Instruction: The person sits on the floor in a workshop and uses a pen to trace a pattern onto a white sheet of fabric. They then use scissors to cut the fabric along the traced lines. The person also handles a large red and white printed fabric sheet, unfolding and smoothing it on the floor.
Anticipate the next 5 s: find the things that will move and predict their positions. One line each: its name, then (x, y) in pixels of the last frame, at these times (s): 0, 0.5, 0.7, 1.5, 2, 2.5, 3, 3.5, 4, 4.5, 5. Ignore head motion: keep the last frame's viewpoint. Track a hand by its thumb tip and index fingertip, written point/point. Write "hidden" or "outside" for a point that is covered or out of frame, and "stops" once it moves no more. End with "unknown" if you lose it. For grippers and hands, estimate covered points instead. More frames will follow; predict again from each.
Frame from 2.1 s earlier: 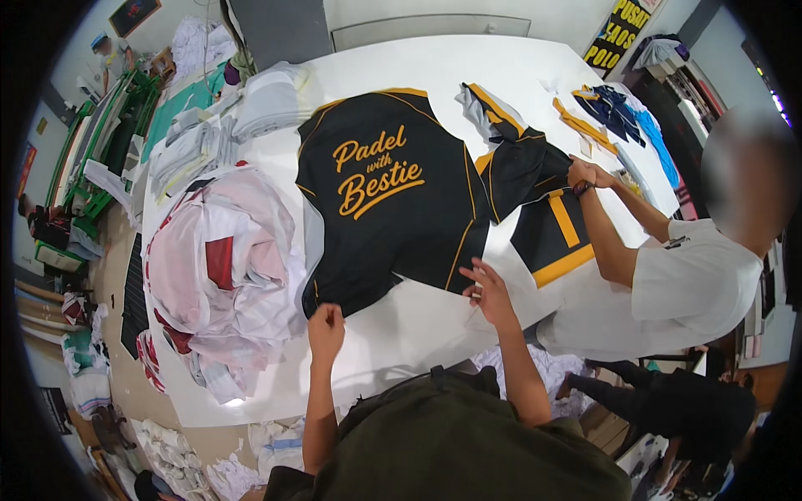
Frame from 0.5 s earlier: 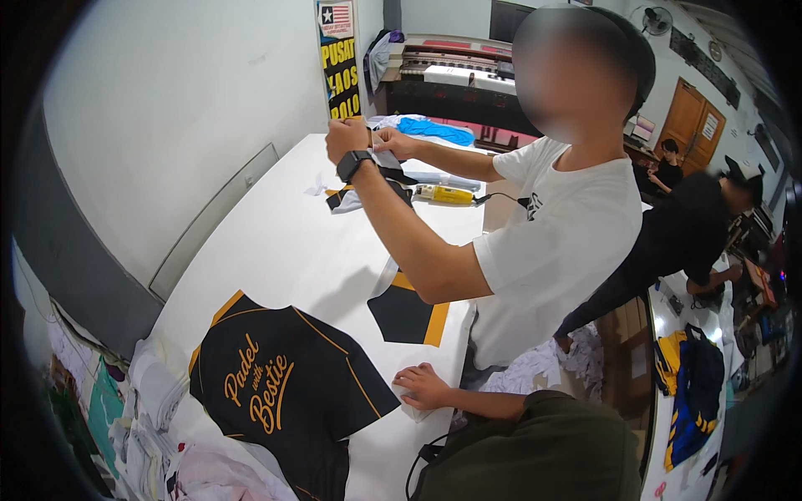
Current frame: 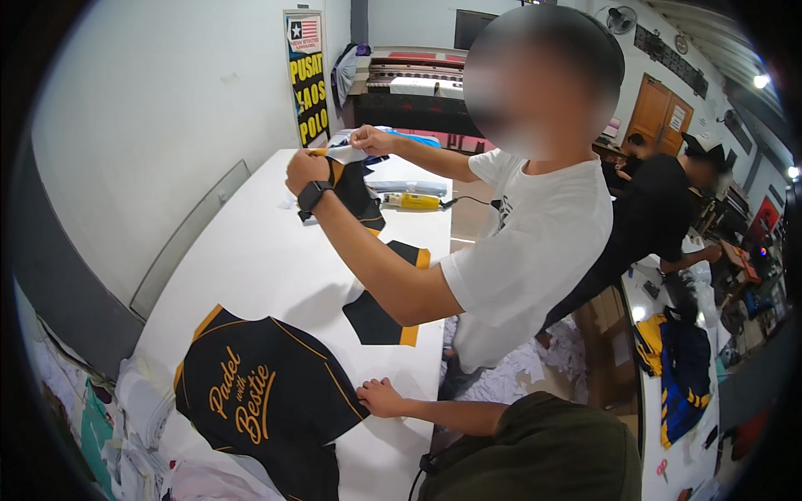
black shirt panel with gold lettering and pale reverse: (261, 398) (261, 398) (261, 398) (261, 398) (271, 402) (268, 413) (315, 443) outside hidden hidden hidden
small white curved paper template: hidden (404, 408) (404, 408) hidden hidden hidden outside outside outside hidden hidden
right hand: (362, 404)/(362, 397) (413, 415)/(408, 389) (407, 423)/(402, 391) (410, 407)/(415, 371) (393, 389)/(399, 372) (382, 401)/(375, 384) (382, 407)/(369, 408) unknown

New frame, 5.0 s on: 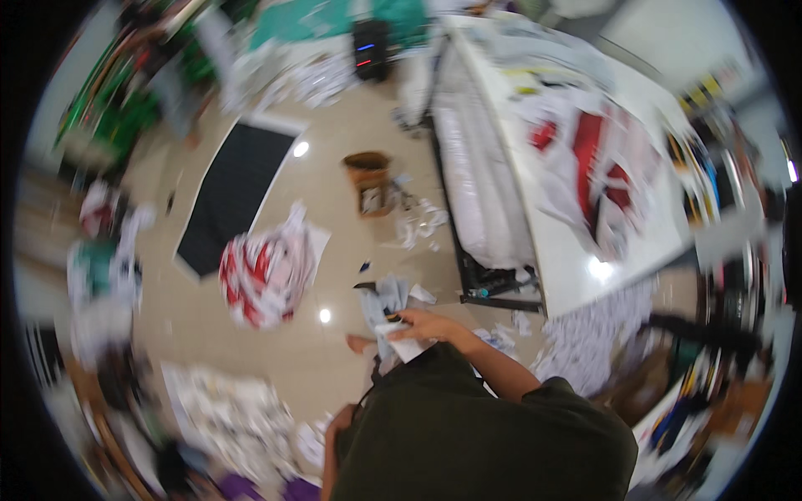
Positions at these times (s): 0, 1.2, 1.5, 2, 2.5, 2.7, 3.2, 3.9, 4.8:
black shirt panel with gold lettering and pale reverse: (385, 313) (342, 234) (293, 259) (312, 202) (306, 192) (306, 192) (306, 192) (301, 197) (253, 259)
small white curved paper template: (399, 341) (304, 235) (279, 265) (305, 203) (309, 192) (311, 188) (311, 188) (295, 190) (323, 222)
dark green pen: hidden hidden hidden hidden hidden (379, 228) (346, 232) hidden hidden
red and white printed fabric bundle: (268, 273) (268, 273) (268, 273) (268, 273) (268, 273) (268, 273) (268, 273) (236, 300) (242, 306)
left hand: (361, 410)/(361, 409) (333, 189)/(332, 196) (271, 215)/(273, 222) (280, 165)/(283, 170) (291, 248)/(282, 265) (295, 267)/(290, 286) (310, 328)/(313, 332) (247, 324)/(240, 323) (242, 243)/(238, 240)
right hand: (391, 336)/(389, 324) (474, 95)/(477, 97) (511, 111)/(516, 116) (547, 116)/(556, 114) (462, 147)/(463, 138) (375, 230)/(392, 235) (342, 234)/(352, 241) (301, 193)/(298, 185) (328, 228)/(332, 219)

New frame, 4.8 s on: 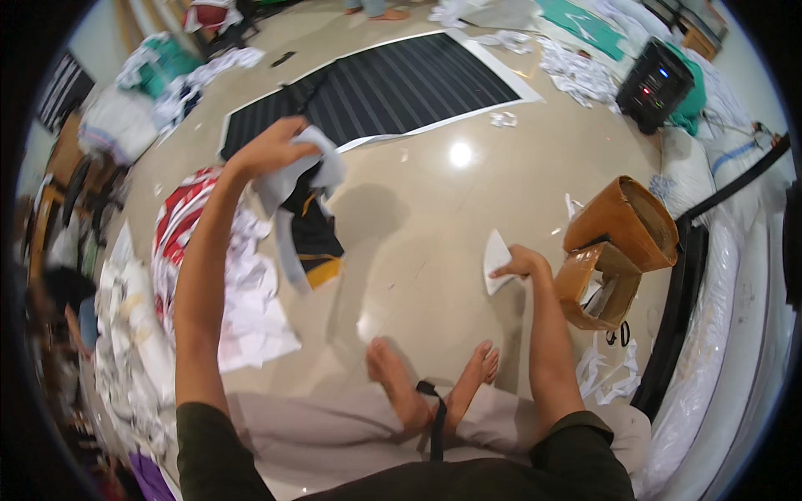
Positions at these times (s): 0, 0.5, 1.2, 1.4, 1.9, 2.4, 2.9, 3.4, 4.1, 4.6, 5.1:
black shirt panel with gold lettering and pale reverse: (305, 207) (223, 185) (397, 174) (491, 114) (433, 208) (401, 226) (388, 238) (384, 235) (400, 191) (368, 211) (390, 238)
small white curved paper template: (496, 261) (510, 324) stops
dark green pen: hidden (504, 228) (602, 58) (757, 110) (363, 290) (532, 252) (567, 260) (564, 225) (556, 155) (658, 228) (566, 166)
left hand: (310, 150)/(310, 140) (187, 1)/outside (233, 22)/(232, 30) (240, 7)/(247, 11) (280, 219)/(271, 225) (277, 281)/(263, 278) (263, 286)/(264, 292) (235, 252)/(239, 262) (251, 145)/(256, 150) (110, 247)/(115, 231) (228, 155)/(235, 155)
right hand: (492, 277)/(507, 266) (492, 258)/(512, 243) (575, 50)/(576, 73) (703, 90)/(670, 98) (377, 293)/(378, 286) (528, 260)/(538, 262) (546, 265)/(556, 263) (540, 218)/(542, 224) (539, 144)/(539, 150) (659, 203)/(650, 182) (543, 148)/(539, 152)

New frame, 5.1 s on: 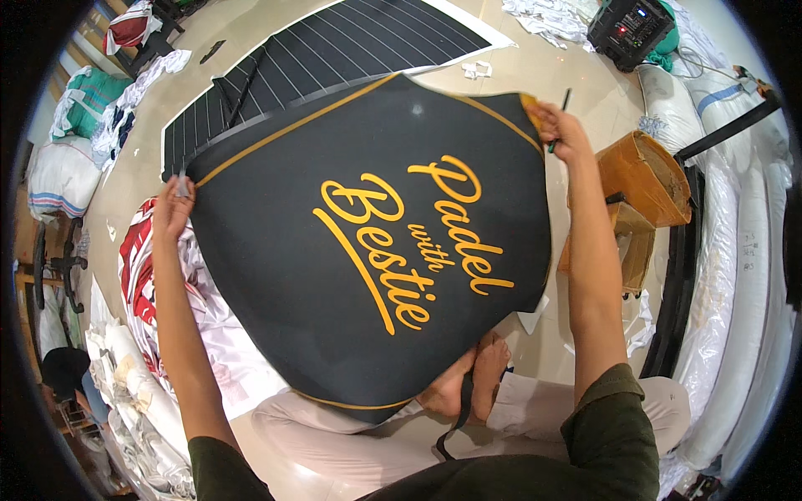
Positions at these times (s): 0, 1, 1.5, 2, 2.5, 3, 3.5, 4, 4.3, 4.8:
black shirt panel with gold lettering and pale reverse: (376, 238) (362, 214) (372, 223) (372, 230) (372, 214) (377, 210) (374, 206) (362, 203) (367, 202) (377, 213)
dark green pen: (560, 119) (534, 192) stops
left hand: (164, 185)/(172, 182) (230, 319)/(226, 325) (227, 335)/(232, 339) (194, 304)/(199, 304) (205, 217)/(209, 216) (210, 203)/(217, 204) (236, 258)/(232, 250) (269, 282)/(268, 271) (263, 284)/(264, 275) (270, 296)/(270, 286)
right hand: (535, 102)/(529, 107) (528, 242)/(540, 240) (555, 243)/(558, 244) (542, 183)/(540, 189) (490, 142)/(490, 145) (490, 131)/(495, 135) (509, 169)/(518, 174) (504, 207)/(503, 196) (511, 205)/(510, 201) (525, 219)/(525, 217)

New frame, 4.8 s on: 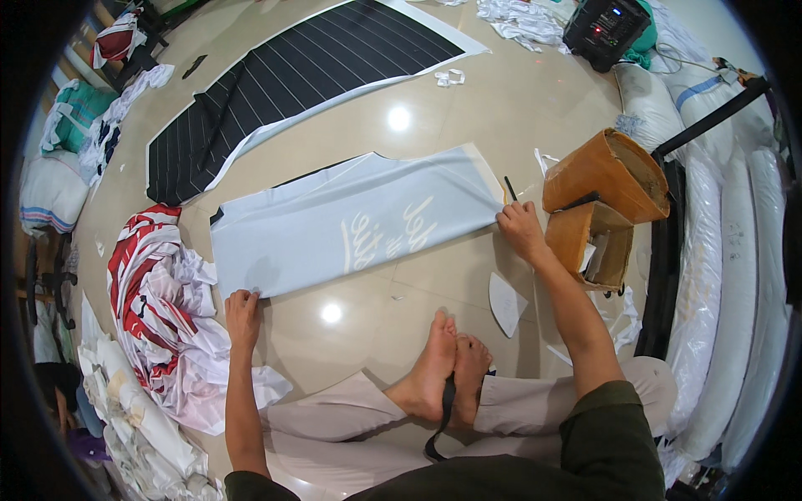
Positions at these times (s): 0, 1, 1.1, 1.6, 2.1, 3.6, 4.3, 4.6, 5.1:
green pen cap: (525, 225) (525, 225) (525, 225) (525, 225) (525, 225) (525, 225) (525, 225) (525, 225) (512, 183)
left hand: (255, 304)/(255, 294) (230, 248)/(221, 243) (218, 233)/(206, 230) (213, 221)/(207, 228) (212, 219)/(207, 228) (293, 236)/(264, 209) (279, 231)/(249, 211) (269, 235)/(240, 216) (313, 235)/(290, 211)
right hand: (505, 222)/(505, 220) (488, 162)/(497, 162) (484, 161)/(493, 162) (483, 154)/(490, 152) (485, 150)/(492, 151) (446, 166)/(459, 154) (386, 191)/(387, 171) (415, 188)/(420, 168) (521, 209)/(524, 203)

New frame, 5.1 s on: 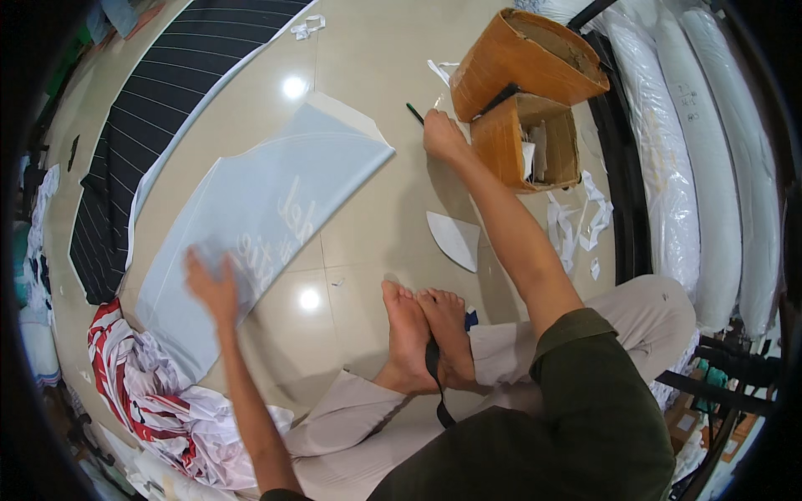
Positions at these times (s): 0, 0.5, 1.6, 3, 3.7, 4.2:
small white curved paper template: (455, 239) (463, 240) (423, 205) (377, 140) stops
dark green pen: (417, 116) (411, 91) (433, 86) (433, 95) (411, 118) (411, 117)
green pen cap: (410, 108) (397, 78) hidden (436, 269) stops
left hand: (229, 260)/(196, 249) (450, 249)/(434, 221) (406, 216)/(400, 217) (372, 175)/(344, 144) stops
right hand: (432, 130)/(433, 122) (416, 109)/(419, 103) (428, 84)/(413, 92) (416, 96)/(410, 97) (392, 139)/(397, 120) (391, 142)/(396, 120)

